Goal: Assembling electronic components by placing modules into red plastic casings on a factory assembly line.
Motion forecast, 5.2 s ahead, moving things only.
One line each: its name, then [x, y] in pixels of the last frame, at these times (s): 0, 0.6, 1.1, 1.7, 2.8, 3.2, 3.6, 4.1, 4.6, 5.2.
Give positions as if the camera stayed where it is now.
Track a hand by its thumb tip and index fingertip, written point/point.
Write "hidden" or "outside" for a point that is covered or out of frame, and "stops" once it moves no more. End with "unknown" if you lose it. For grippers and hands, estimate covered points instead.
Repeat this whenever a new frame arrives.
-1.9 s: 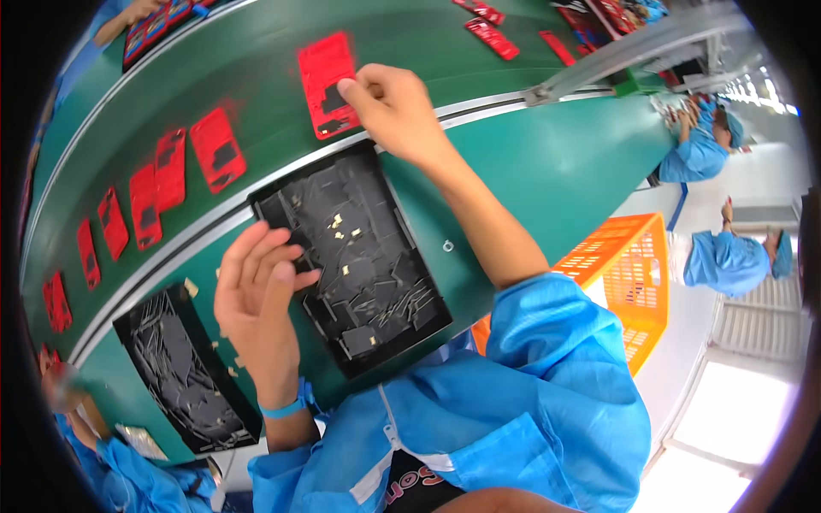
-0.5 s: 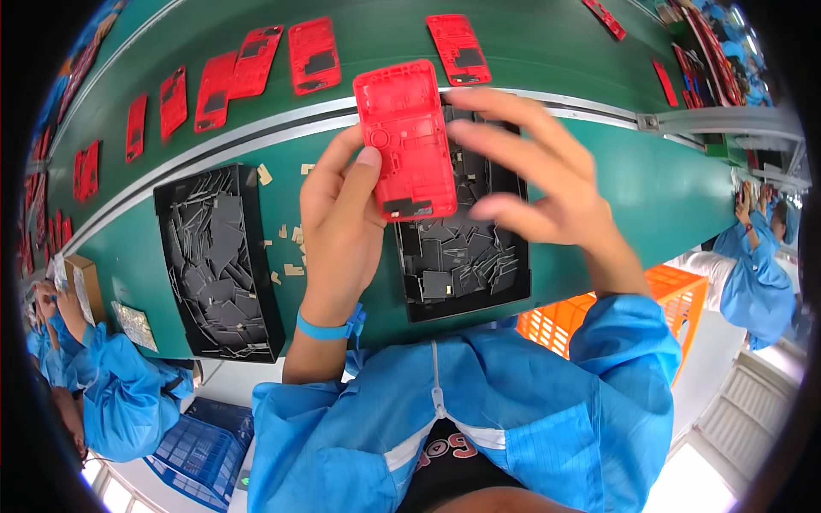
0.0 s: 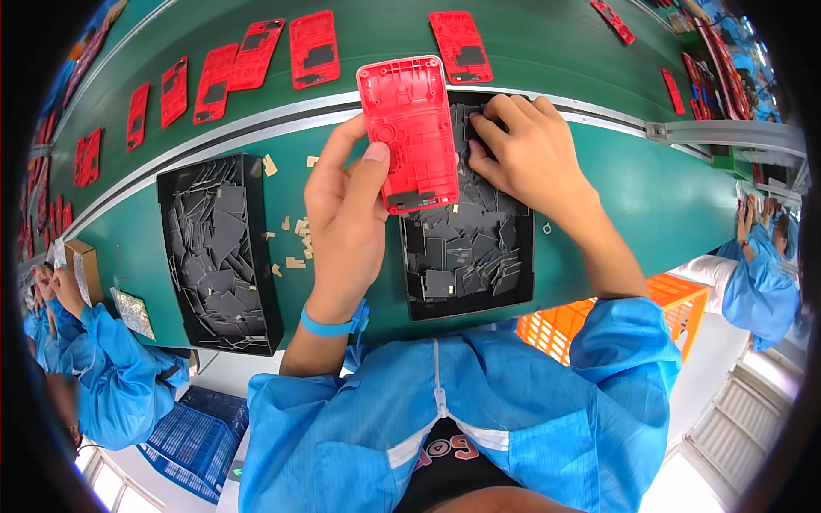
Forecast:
red plastic casing: [409, 135] [403, 133] [406, 136] [405, 132] [401, 123] [393, 123] [418, 134] [483, 90] [499, 31] [499, 31]
red plastic casing: [672, 90] [672, 90] [672, 90] [672, 90] [672, 90] [672, 90] [672, 90] [672, 90] [672, 90] [648, 68]
flat black module: hidden [497, 123] [501, 146] [462, 162] [436, 150] [423, 144] [448, 166] [499, 121] [513, 43] [513, 43]
left hand: [379, 147]/[388, 113] [369, 146]/[378, 116] [374, 144]/[377, 117] [382, 147]/[384, 114] [400, 158]/[379, 115] [405, 157]/[386, 116] [436, 168]/[416, 114] [467, 132]/[455, 84] [385, 154]/[371, 102] [186, 448]/[128, 448]
right hand: [485, 143]/[483, 121] [497, 138]/[501, 123] [484, 150]/[500, 139] [471, 169]/[463, 108] [463, 150]/[457, 133] [448, 163]/[446, 129] [458, 173]/[466, 178] [501, 104]/[518, 136] [575, 26]/[591, 26] [623, 62]/[643, 62]

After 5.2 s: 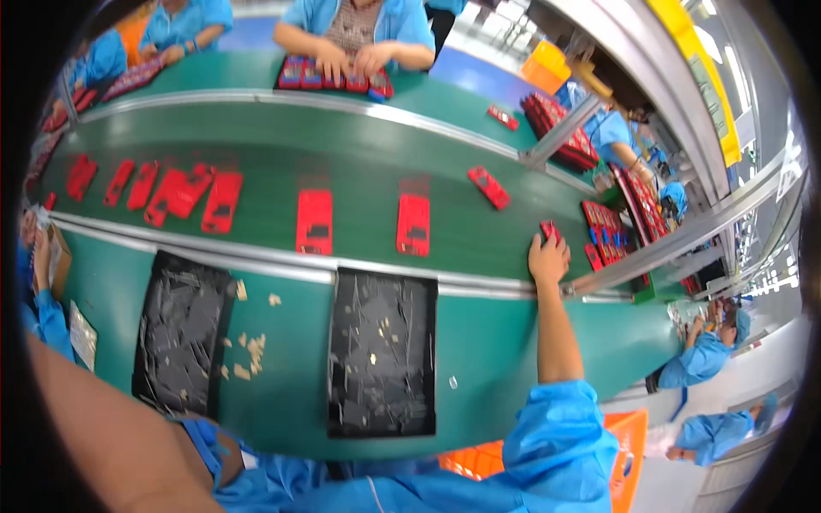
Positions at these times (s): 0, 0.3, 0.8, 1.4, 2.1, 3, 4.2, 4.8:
red plastic casing: [550, 235] [548, 248] [535, 228] [515, 226] [373, 287] [328, 251] [355, 255] [363, 256]
right hand: [531, 235]/[550, 230] [534, 253]/[552, 246] [531, 237]/[539, 236] [512, 234]/[510, 223] [418, 300]/[402, 258] [381, 327]/[376, 316] [399, 292]/[398, 274] [398, 296]/[396, 285]

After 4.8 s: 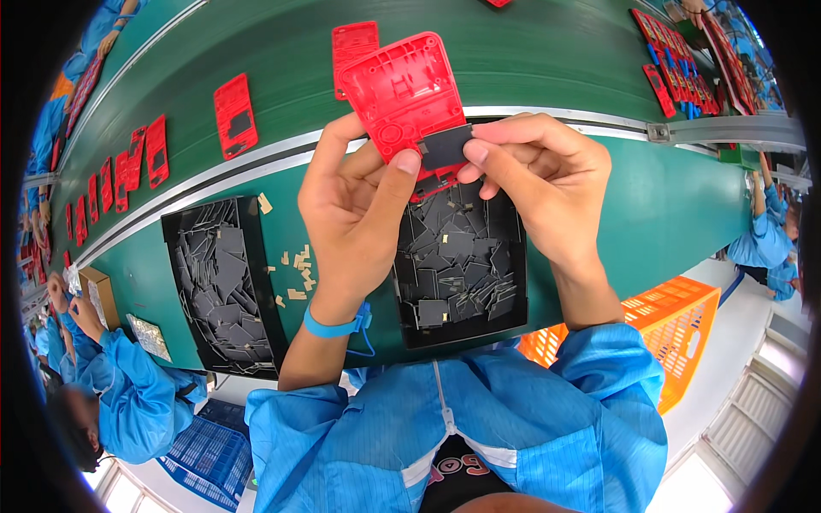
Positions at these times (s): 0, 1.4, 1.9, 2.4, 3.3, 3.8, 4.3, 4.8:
red plastic casing: [409, 113] [392, 151] [482, 59] [435, 41] stops
red plastic casing: [659, 90] [659, 90] [659, 90] [650, 98] [475, 14] stops
flat black module: [445, 146] [432, 175] [491, 73] [446, 50] stops
left hand: [410, 156]/[390, 113] [432, 192]/[411, 140] [423, 166]/[399, 115] [383, 142]/[384, 119] [421, 186]/[403, 122] [396, 208]/[397, 193] [442, 211]/[430, 205] [446, 220]/[423, 209]
right hand: [480, 151]/[476, 135] [448, 174]/[470, 190] [509, 63]/[517, 98] [610, 55]/[624, 52] [474, 142]/[460, 162] [433, 363]/[312, 107] [532, 368]/[383, 105] [597, 335]/[383, 145]

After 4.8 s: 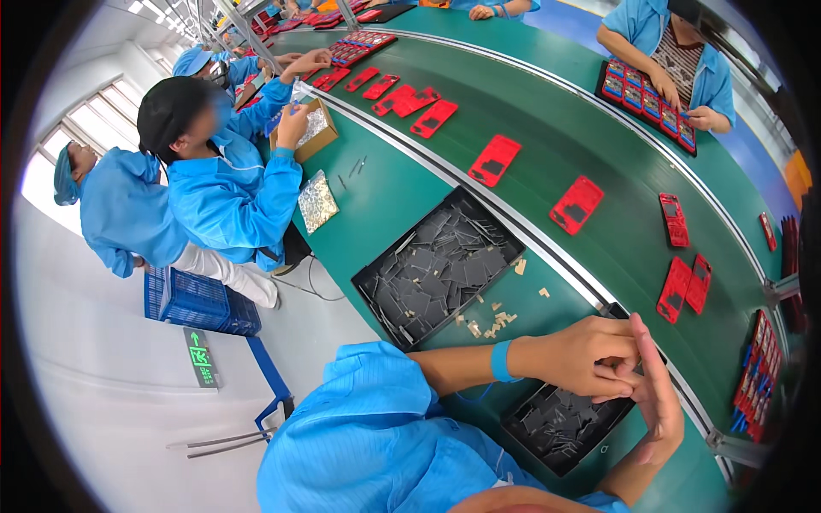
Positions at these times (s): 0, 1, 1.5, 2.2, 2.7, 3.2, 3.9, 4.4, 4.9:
left hand: [623, 386]/[623, 371] [618, 397]/[620, 385] [617, 398]/[615, 389] [622, 398]/[621, 392] [600, 407]/[613, 386] [588, 373]/[592, 364] [603, 386]/[604, 375] [602, 390]/[611, 379] [611, 396]/[613, 385]
right hand: [641, 485]/[650, 332] [659, 468]/[613, 373] [667, 474]/[612, 398] [695, 458]/[621, 397] [660, 465]/[584, 402] [642, 451]/[576, 389] [668, 456]/[600, 400] [685, 455]/[605, 408] [625, 477]/[603, 408]

